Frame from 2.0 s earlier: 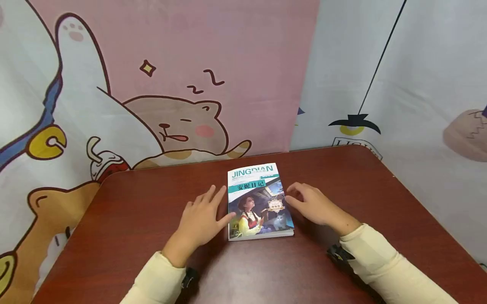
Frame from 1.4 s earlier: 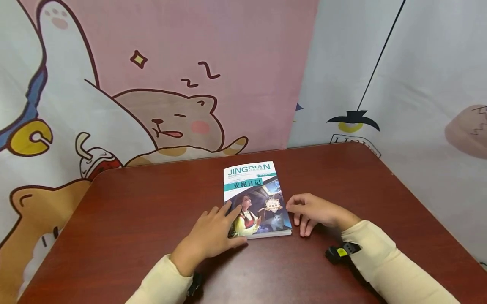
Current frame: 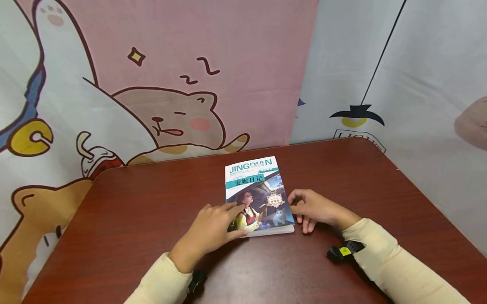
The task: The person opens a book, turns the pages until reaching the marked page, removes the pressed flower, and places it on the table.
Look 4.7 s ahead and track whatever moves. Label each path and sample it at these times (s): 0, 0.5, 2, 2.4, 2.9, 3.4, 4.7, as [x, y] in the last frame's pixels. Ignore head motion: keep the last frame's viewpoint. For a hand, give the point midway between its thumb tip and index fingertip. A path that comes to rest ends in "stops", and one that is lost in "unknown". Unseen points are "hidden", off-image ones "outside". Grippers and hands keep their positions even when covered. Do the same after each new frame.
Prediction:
paperback book with illustrated teal and white cover: [257, 196] [258, 195] [257, 198] [257, 198] [257, 198] [248, 198] [242, 198]
left hand: [252, 220] [255, 220] [243, 213] [246, 216] [241, 210] [226, 216] [205, 231]

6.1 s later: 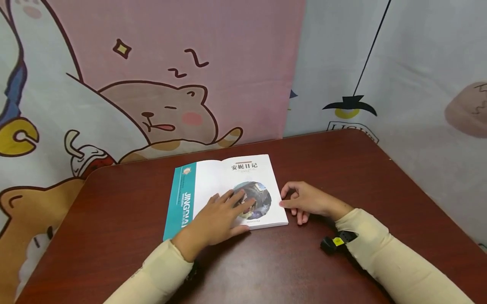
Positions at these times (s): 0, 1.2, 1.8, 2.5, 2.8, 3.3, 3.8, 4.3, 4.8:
left hand: [259, 214] [259, 215] [258, 214] [258, 209] [260, 204] [253, 203] [248, 208] [242, 203] [238, 202]

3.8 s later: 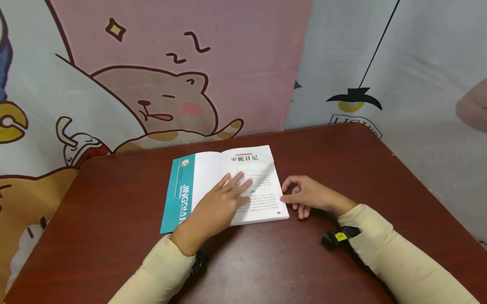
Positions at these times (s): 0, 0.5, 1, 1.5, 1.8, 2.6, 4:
left hand: [248, 203] [243, 197] [238, 196] [237, 195] [237, 195] [255, 206] [254, 207]

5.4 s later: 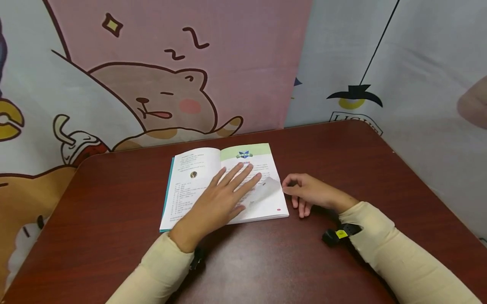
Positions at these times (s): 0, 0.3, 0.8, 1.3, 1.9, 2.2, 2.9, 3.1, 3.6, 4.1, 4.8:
left hand: [257, 193] [256, 190] [252, 194] [251, 194] [248, 192] [246, 193] [241, 194] [239, 194] [237, 194] [238, 195] [254, 207]

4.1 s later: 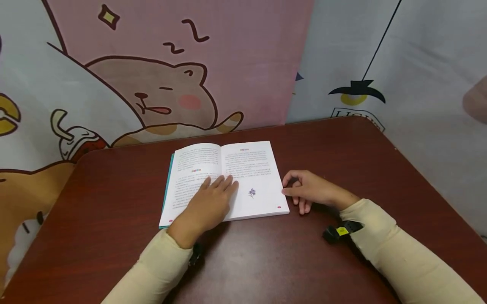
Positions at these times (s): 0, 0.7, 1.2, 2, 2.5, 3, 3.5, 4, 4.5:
left hand: [238, 192] [254, 204] [254, 203] [253, 203] [255, 200] [257, 190] [254, 189] [252, 194] [249, 192]

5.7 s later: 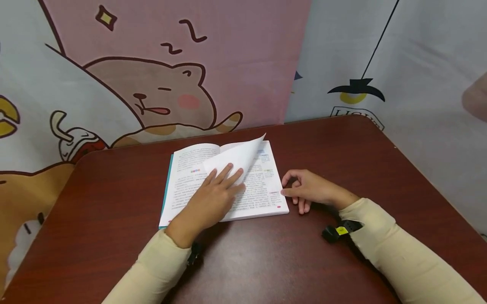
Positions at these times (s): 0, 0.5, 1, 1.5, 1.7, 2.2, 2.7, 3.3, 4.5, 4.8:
left hand: [244, 192] [242, 191] [241, 190] [239, 187] [238, 187] [235, 187] [233, 189] [245, 194] unknown

